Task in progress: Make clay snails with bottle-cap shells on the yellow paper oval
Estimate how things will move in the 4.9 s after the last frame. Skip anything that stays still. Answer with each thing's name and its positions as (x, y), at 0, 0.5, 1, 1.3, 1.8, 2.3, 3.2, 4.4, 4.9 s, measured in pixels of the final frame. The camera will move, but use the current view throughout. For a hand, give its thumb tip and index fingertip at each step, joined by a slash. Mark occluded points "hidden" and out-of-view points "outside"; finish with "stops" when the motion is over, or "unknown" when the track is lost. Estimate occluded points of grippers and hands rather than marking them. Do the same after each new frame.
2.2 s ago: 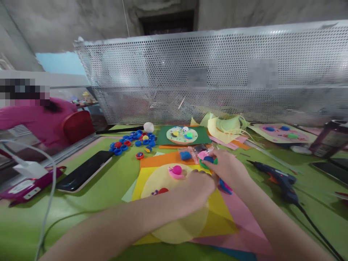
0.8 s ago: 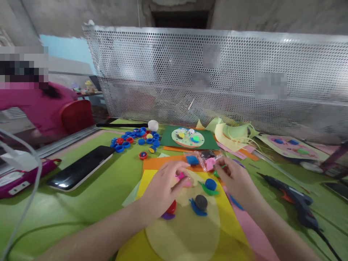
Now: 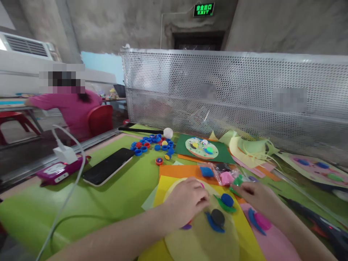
left hand: (211, 205)/(209, 204) (207, 200)/(213, 192) (215, 212)/(216, 180) (220, 224)/(216, 185) (220, 230)/(220, 182) (218, 220)/(216, 176) (220, 202)/(207, 177) (214, 185)/(203, 171) (213, 189)/(201, 176)
right hand: (231, 184)/(249, 199) (218, 192)/(216, 184) (212, 204)/(210, 200) (219, 207)/(216, 202) (219, 213)/(216, 205) (218, 208)/(217, 196) (222, 206)/(220, 193) (232, 207)/(233, 196) (233, 212)/(230, 202)

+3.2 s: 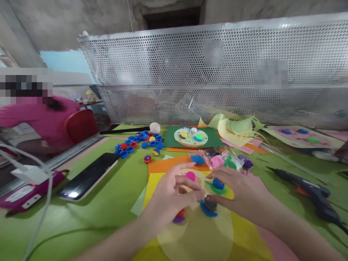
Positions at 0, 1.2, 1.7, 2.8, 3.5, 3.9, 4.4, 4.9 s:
green clay snail with blue bottle-cap shell: (218, 186) (208, 192) (208, 193) (212, 186) (211, 186) (211, 186) (209, 185) (210, 183)
left hand: (206, 192)/(194, 168) (198, 177)/(189, 163) (198, 181)/(189, 167) (203, 189)/(181, 156) (203, 189)/(183, 156) (201, 186)/(186, 160) (195, 175)/(184, 158) (196, 177)/(184, 158)
right hand: (212, 194)/(209, 181) (217, 196)/(216, 185) (219, 201)/(214, 192) (220, 192)/(219, 182) (221, 192)/(218, 184) (222, 192)/(217, 190) (217, 191)/(215, 179) (218, 190)/(215, 178)

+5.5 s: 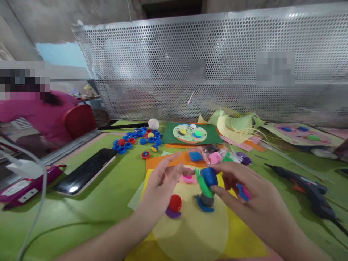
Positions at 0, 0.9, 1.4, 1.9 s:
green clay snail with blue bottle-cap shell: (207, 180) (202, 177) (200, 175) (196, 169)
dark blue hot glue gun: (304, 188) (304, 188) (304, 188) (312, 169)
left hand: (186, 165)/(181, 153) (196, 174)/(194, 174) (194, 171)/(196, 175) (191, 167)/(193, 171)
right hand: (217, 181)/(212, 173) (209, 177)/(214, 198) (303, 166)/(321, 175) (303, 166)/(301, 172)

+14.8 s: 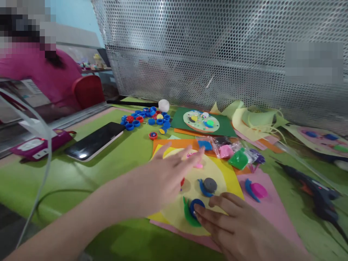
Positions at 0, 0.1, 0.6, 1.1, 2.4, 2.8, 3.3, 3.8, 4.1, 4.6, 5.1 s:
left hand: (176, 173)/(202, 154) (173, 197)/(207, 175) (158, 205)/(185, 190) (161, 208)/(187, 187) (171, 239)/(210, 239) (165, 240)/(187, 210) outside/(177, 192) outside/(182, 188) (189, 239)/(184, 173) unknown
right hand: (207, 229)/(196, 221) (205, 229)/(198, 223) (210, 229)/(202, 225) (212, 234)/(201, 226) (206, 235)/(204, 232) (191, 233)/(193, 212) (191, 227)/(190, 208) (196, 223)/(190, 198) (196, 226)/(189, 195) (219, 182)/(213, 171) (238, 158)/(246, 151)

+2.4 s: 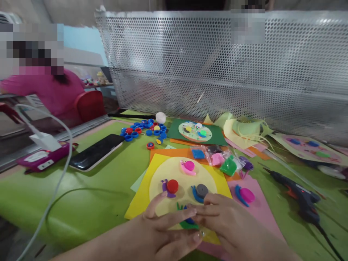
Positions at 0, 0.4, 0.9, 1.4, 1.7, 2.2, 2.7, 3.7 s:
green clay in clear plastic bag: (229, 166) (229, 166) (229, 166) (229, 166) (229, 166) (229, 166) (229, 166) (199, 162)
left hand: (165, 244)/(200, 239) (159, 246)/(178, 211) outside/(170, 196) outside/(174, 192) (180, 239)/(175, 178) unknown
right hand: (196, 236)/(195, 235) (184, 235)/(185, 216) (183, 230)/(182, 213) (189, 228)/(183, 204) (188, 231)/(182, 200) (208, 187)/(204, 177) (228, 165)/(234, 158) (206, 169)/(198, 159)

